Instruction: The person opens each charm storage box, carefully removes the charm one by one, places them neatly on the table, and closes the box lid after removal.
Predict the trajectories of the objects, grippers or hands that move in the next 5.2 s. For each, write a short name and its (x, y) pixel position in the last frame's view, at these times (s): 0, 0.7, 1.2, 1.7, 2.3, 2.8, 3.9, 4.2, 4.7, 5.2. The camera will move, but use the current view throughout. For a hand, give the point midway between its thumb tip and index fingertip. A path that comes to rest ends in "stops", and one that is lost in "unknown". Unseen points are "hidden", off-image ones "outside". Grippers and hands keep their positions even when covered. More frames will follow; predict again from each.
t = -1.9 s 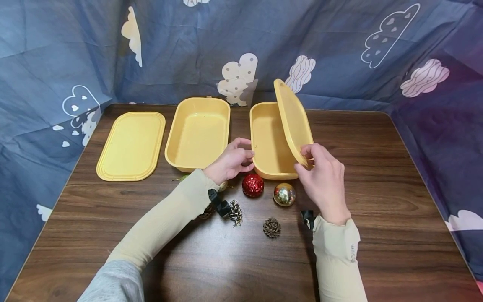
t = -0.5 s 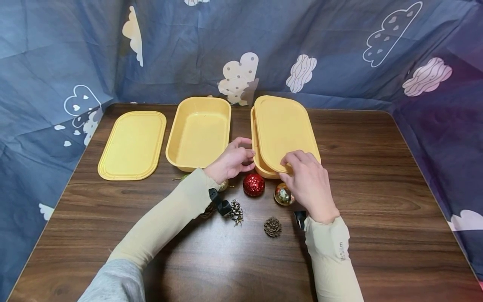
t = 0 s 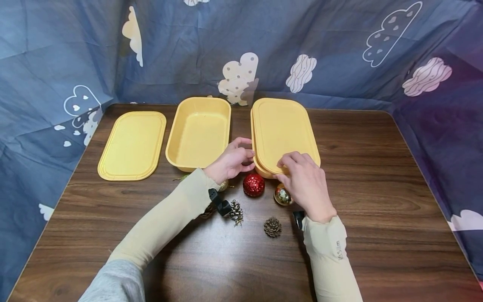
left hand: (262, 148) (262, 148) (261, 147) (263, 146) (263, 148) (261, 149) (152, 139) (117, 145) (105, 161) (107, 165)
right hand: (286, 171) (282, 173) (281, 172) (280, 172) (280, 172) (280, 172) (277, 172) (265, 162) (233, 154) (230, 154)

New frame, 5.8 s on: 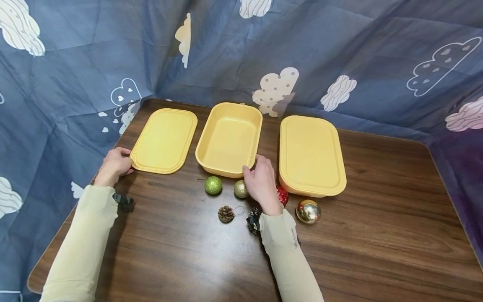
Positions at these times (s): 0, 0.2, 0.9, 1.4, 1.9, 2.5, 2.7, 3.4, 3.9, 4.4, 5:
yellow plastic box lid: (164, 140) (164, 140) (161, 144) (161, 142) (163, 142) (164, 141) (164, 141) (165, 137) (167, 131) (170, 125) (173, 118)
left hand: (137, 159) (137, 159) (132, 157) (145, 151) (149, 151) (148, 151) (148, 150) (150, 146) (152, 140) (154, 130) (159, 123)

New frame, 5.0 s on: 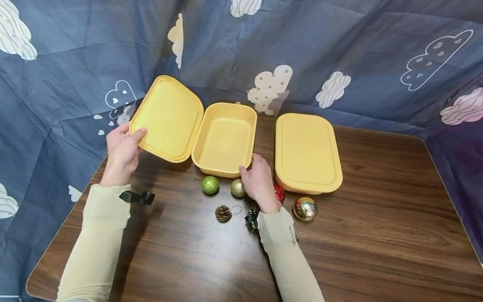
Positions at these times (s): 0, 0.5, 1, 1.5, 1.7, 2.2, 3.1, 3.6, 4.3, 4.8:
yellow plastic box lid: (168, 119) (172, 114) (175, 112) (184, 108) (189, 108) (202, 108) (222, 120) (224, 129) (226, 134) (226, 136)
left hand: (153, 124) (158, 119) (163, 115) (177, 110) (184, 109) (204, 114) (234, 138) (246, 149) (253, 158) (254, 160)

